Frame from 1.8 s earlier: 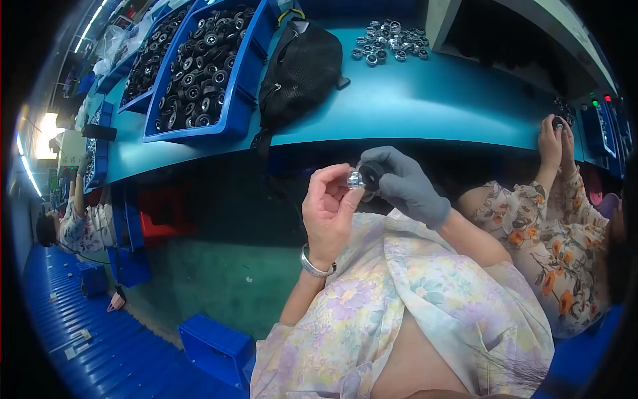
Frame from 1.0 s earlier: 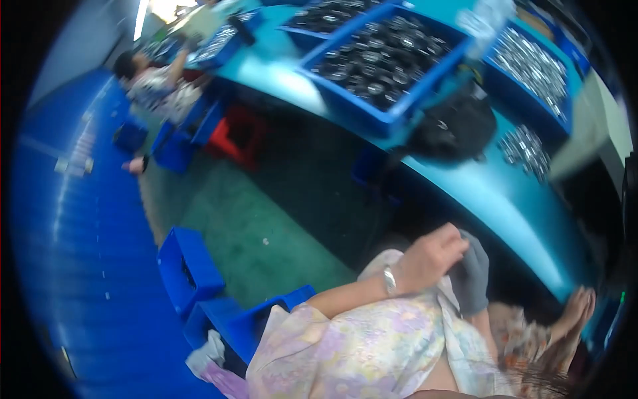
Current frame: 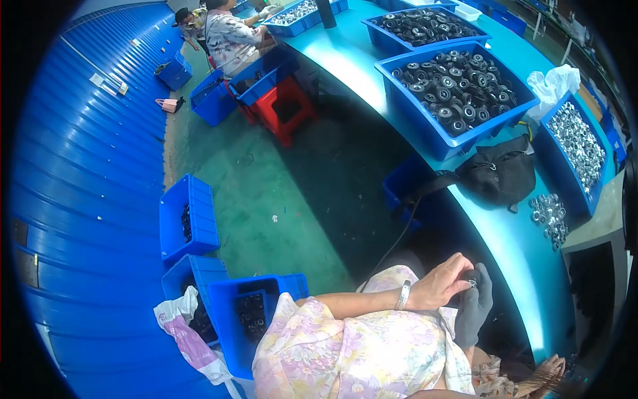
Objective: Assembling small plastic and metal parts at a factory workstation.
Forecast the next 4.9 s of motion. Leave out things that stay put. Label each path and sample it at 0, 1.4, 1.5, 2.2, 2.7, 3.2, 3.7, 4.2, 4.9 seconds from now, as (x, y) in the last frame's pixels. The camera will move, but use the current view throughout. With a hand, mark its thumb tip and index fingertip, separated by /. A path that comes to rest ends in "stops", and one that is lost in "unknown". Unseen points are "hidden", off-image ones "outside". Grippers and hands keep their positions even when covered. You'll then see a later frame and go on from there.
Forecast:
chrome wheel hub: (472, 283) hidden hidden hidden hidden hidden (454, 280) (452, 288) (448, 291)
black rubber tire: (471, 277) (455, 258) (452, 258) (452, 261) (443, 268) (448, 273) (454, 279) (454, 285) (449, 292)
left hand: (469, 286)/(470, 272) (452, 263)/(454, 254) (451, 264)/(451, 255) (449, 266)/(450, 257) (440, 275)/(442, 266) (441, 272)/(442, 265) (449, 278)/(454, 269) (448, 287)/(451, 281) (446, 287)/(449, 284)
right hand: (471, 288)/(477, 268) (460, 263)/(458, 255) (458, 262)/(457, 254) (459, 264)/(458, 257) (448, 272)/(447, 267) (450, 273)/(450, 265) (459, 284)/(464, 272) (457, 290)/(461, 281) (439, 299)/(457, 281)

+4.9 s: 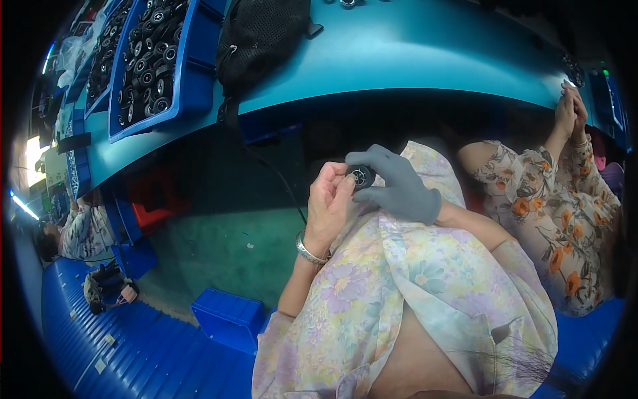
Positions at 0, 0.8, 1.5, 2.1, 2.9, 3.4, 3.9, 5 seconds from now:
chrome wheel hub: (358, 178) (357, 175) (364, 184) (361, 174) (372, 181) (370, 178) (381, 177) hidden
black rubber tire: (360, 177) (357, 173) (365, 183) (366, 173) (371, 182) (369, 177) (381, 176) hidden
left hand: (351, 177)/(353, 168) (352, 179)/(351, 170) (356, 181)/(367, 175) (377, 189)/(358, 160) (390, 192)/(368, 170) (367, 185)/(362, 167) (396, 190)/(377, 159) (329, 138)/(326, 140)
right hand: (360, 194)/(351, 162) (365, 177)/(358, 163) (370, 201)/(359, 169) (381, 173)/(363, 163) (381, 170)/(363, 180) (367, 192)/(365, 163) (396, 169)/(371, 171) (399, 167)/(389, 167)

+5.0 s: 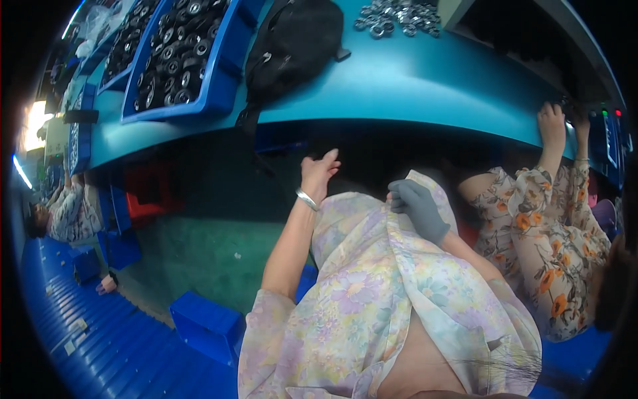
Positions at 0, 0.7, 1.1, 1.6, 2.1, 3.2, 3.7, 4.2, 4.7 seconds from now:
chrome wheel hub: (377, 32) (377, 32) (375, 30) (382, 140) (382, 175) (369, 183) (370, 184) (339, 175) (339, 178)
black rubber tire: hidden hidden hidden hidden hidden hidden (454, 54) (375, 124) (359, 137)
left hand: (335, 156)/(332, 158) (362, 191)/(358, 185) (359, 195)/(355, 188) (358, 154)/(365, 144) (374, 175)/(379, 165) (374, 172)/(376, 167) (375, 176)/(377, 170) (337, 177)/(341, 162) (334, 182)/(338, 165)
right hand: (401, 189)/(390, 189) (377, 36)/(376, 23) (376, 36)/(378, 28) (384, 145)/(384, 135) (468, 71)/(470, 64) (499, 34)/(504, 34) (458, 59)/(453, 40) (398, 115)/(365, 109) (377, 125)/(348, 121)

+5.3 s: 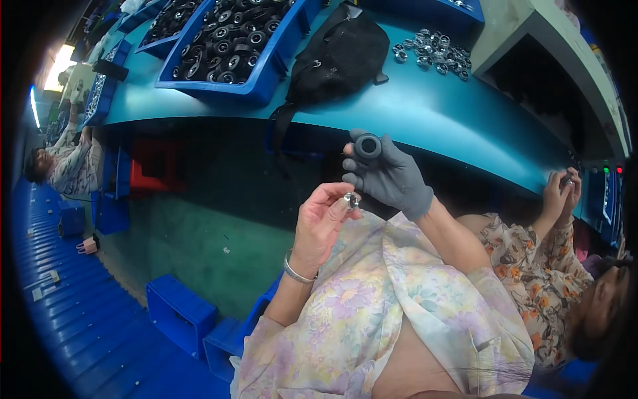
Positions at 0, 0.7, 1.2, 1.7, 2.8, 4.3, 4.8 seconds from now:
black rubber tire: (368, 147) (344, 147) (330, 147) (349, 167) (372, 152) hidden (349, 191)
left hand: (344, 203)/(350, 190) (359, 207)/(366, 195) (355, 209)/(361, 198) (354, 205)/(360, 194) unknown
right hand: (388, 134)/(355, 134) (362, 130)/(330, 135) (346, 129)/(315, 136) (362, 162)/(343, 154) (391, 144)/(365, 142) (361, 213)/(338, 199) (377, 176)/(373, 97)

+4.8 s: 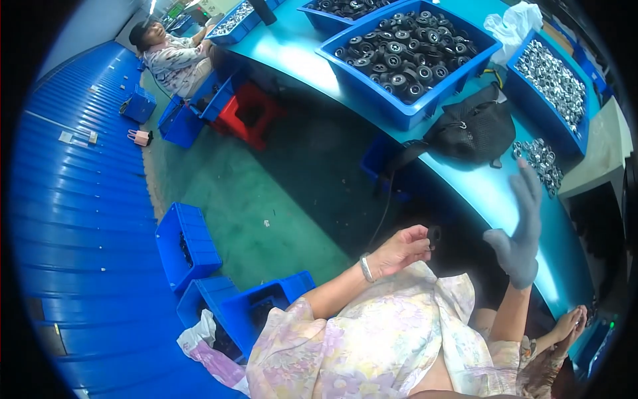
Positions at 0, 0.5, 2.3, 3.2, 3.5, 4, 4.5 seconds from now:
black rubber tire: (434, 237) (435, 240) (432, 244) (440, 233) (450, 234) (454, 230) (452, 237)
left hand: (429, 243)/(433, 238) (431, 247)/(435, 242) (426, 250)/(429, 246) (430, 242)/(438, 234) (430, 245)/(434, 228) (436, 246)/(438, 229) (442, 251)/(445, 229)
right hand: (480, 236)/(507, 181) (464, 236)/(475, 195) (481, 181)/(468, 167) (437, 247)/(439, 222) (453, 244)/(451, 221) (469, 238)/(455, 217) (454, 249)/(455, 221)

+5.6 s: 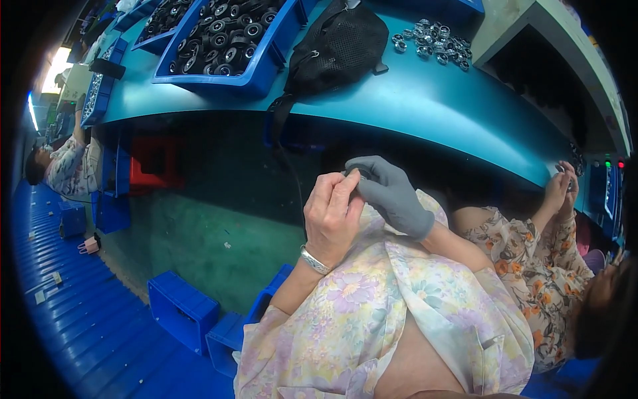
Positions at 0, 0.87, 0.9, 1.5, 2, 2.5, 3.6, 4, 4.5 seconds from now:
chrome wheel hub: hidden (363, 188) (362, 187) (366, 180) (369, 176) (377, 192) (359, 197) (367, 206) (366, 209)
black rubber tire: (357, 174) (361, 182) (361, 181) (351, 166) (361, 173) (371, 189) (356, 192) (365, 201) (365, 204)
left hand: (355, 197)/(357, 173) (364, 194)/(349, 169) (364, 193)/(349, 168) (349, 166)/(344, 161) (360, 182)/(351, 169) (371, 201)/(354, 187) (354, 205)/(339, 189) (365, 212)/(356, 191) (358, 214)/(350, 194)
right hand: (360, 187)/(350, 167) (366, 196)/(358, 163) (365, 196)/(357, 164) (354, 165)/(352, 158) (367, 179)/(360, 159) (375, 206)/(371, 171) (359, 203)/(360, 182) (367, 215)/(366, 195) (365, 214)/(366, 194)

